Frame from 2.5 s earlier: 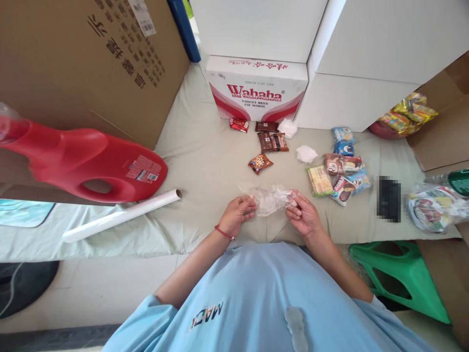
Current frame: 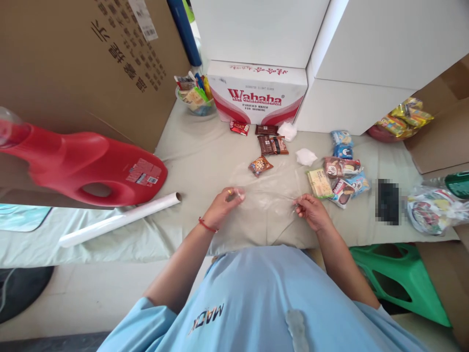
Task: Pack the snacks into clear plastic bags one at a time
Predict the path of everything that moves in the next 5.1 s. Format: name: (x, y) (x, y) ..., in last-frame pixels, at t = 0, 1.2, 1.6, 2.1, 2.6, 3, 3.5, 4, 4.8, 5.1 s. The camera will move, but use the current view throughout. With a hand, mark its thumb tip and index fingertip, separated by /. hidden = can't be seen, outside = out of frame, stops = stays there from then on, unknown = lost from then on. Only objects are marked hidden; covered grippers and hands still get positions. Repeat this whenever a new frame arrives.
clear plastic film sheet: (268, 194) (267, 194) (269, 195) (270, 201) (262, 206) (249, 210) (261, 212) (254, 206) stops
clear plastic bowl: (197, 103) (197, 103) (197, 103) (197, 103) (197, 103) (197, 103) (197, 103) (197, 103) (225, 133) (252, 131)
bunch of assorted snack packets: (194, 93) (194, 93) (194, 93) (194, 93) (194, 93) (194, 93) (194, 93) (194, 93) (222, 130) (250, 130)
left hand: (243, 194)/(240, 195) (235, 191)/(234, 196) (238, 191)/(235, 198) (241, 193)/(239, 204) (236, 214)/(227, 222) (206, 224)/(202, 230) (247, 195)/(245, 180) (216, 146)/(211, 143) (216, 159)/(218, 164) (237, 137)/(239, 137)
right hand: (296, 200)/(299, 202) (304, 202)/(306, 204) (303, 203)/(306, 206) (309, 191)/(306, 187) (252, 190)/(248, 179) (253, 185)/(250, 175) (280, 191)/(276, 178) (260, 226)/(251, 216) (262, 220)/(254, 214) (262, 219)/(254, 214)

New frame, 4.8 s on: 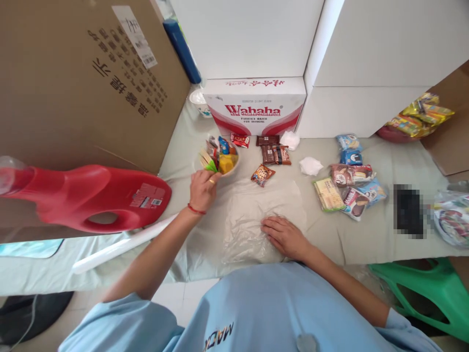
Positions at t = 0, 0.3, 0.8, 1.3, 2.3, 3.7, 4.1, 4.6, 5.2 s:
clear plastic film sheet: (262, 219) (262, 219) (262, 219) (273, 217) (265, 241) (269, 217) (268, 221) (284, 216) (284, 216)
clear plastic bowl: (219, 162) (251, 156) (239, 140) (267, 164) (275, 203) (328, 148) stops
bunch of assorted snack packets: (219, 154) (252, 150) (251, 155) (256, 151) stops
left hand: (219, 176)/(221, 180) (238, 154)/(239, 153) (225, 152)/(222, 146) (244, 174)/(249, 159) (251, 202)/(259, 194) (255, 214)/(259, 200) (255, 215)/(257, 198) (203, 135)/(205, 133) (208, 113)/(207, 114)
right hand: (269, 237)/(260, 231) (269, 236)/(260, 230) (271, 236)/(261, 229) (267, 236)/(245, 229) (304, 217)/(301, 216) (285, 209)/(280, 195) (274, 214)/(267, 205) (262, 237)/(252, 222) (262, 236)/(252, 223)

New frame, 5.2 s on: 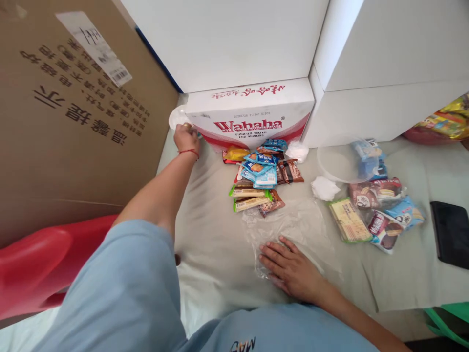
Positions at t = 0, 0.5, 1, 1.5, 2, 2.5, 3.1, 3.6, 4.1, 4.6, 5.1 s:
clear plastic film sheet: (289, 240) (289, 240) (289, 240) (289, 240) (289, 240) (289, 240) (289, 240) (289, 240) (289, 240) (289, 240) (286, 260)
white paper cup: (180, 120) (234, 224) (270, 238) (283, 229) (285, 237) (286, 237) (283, 235) (290, 242) (284, 242) (306, 195) (303, 195)
crumpled white plastic wad: hidden (231, 212) (270, 233) (282, 243) (282, 243) (297, 216) (316, 182) (298, 150) (305, 151) stops
left hand: (197, 129)/(197, 129) (235, 240)/(239, 236) (267, 258)/(275, 248) (260, 256)/(268, 247) (257, 256)/(258, 238) (287, 273)/(274, 235) (269, 257)/(270, 238) (271, 263)/(266, 243) (265, 272)/(263, 245) (267, 294)/(258, 250) (265, 306)/(259, 250)
right hand: (271, 277)/(258, 260) (270, 277)/(258, 259) (266, 278)/(256, 262) (265, 292)/(260, 271) (292, 250)/(276, 238) (277, 242)/(274, 236) (318, 188)/(318, 171) (301, 150)/(305, 140) (312, 266)/(293, 254) (319, 224)/(308, 216) (316, 260)/(308, 238)

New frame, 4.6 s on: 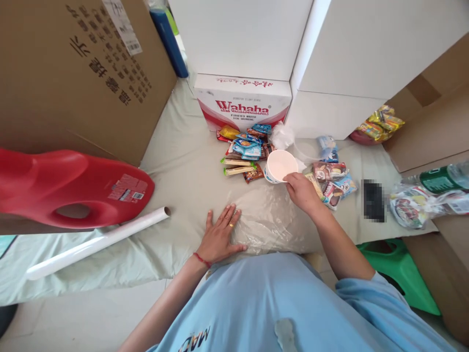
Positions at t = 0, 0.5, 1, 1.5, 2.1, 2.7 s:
left hand: (245, 245)/(240, 211) (243, 253)/(240, 211) (236, 247)/(236, 207) (234, 251)/(237, 208) (225, 256)/(232, 213) (245, 213)/(244, 198)
right hand: (288, 185)/(281, 180) (285, 217)/(280, 202) (297, 226)/(298, 213) (302, 236)/(302, 220) (293, 224)/(291, 208) (268, 243)/(258, 239)

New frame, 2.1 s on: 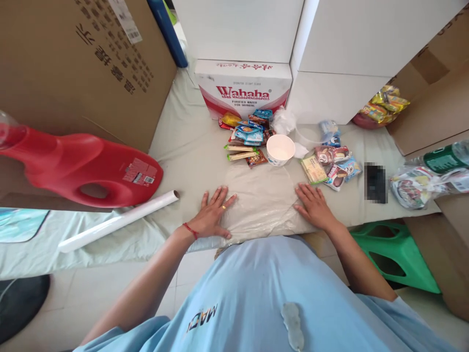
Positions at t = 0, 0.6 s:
left hand: (231, 236)/(236, 197) (248, 195)/(247, 182)
right hand: (295, 206)/(292, 191) (271, 222)/(262, 218)

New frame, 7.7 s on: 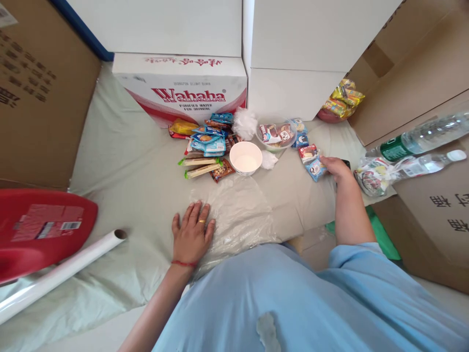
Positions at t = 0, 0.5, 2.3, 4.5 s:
light blue snack packet: (316, 169) (315, 170) (277, 121) (277, 121)
right hand: (317, 156)/(318, 164) (317, 170)/(320, 167) (317, 139)/(318, 147) (303, 134)/(304, 142)

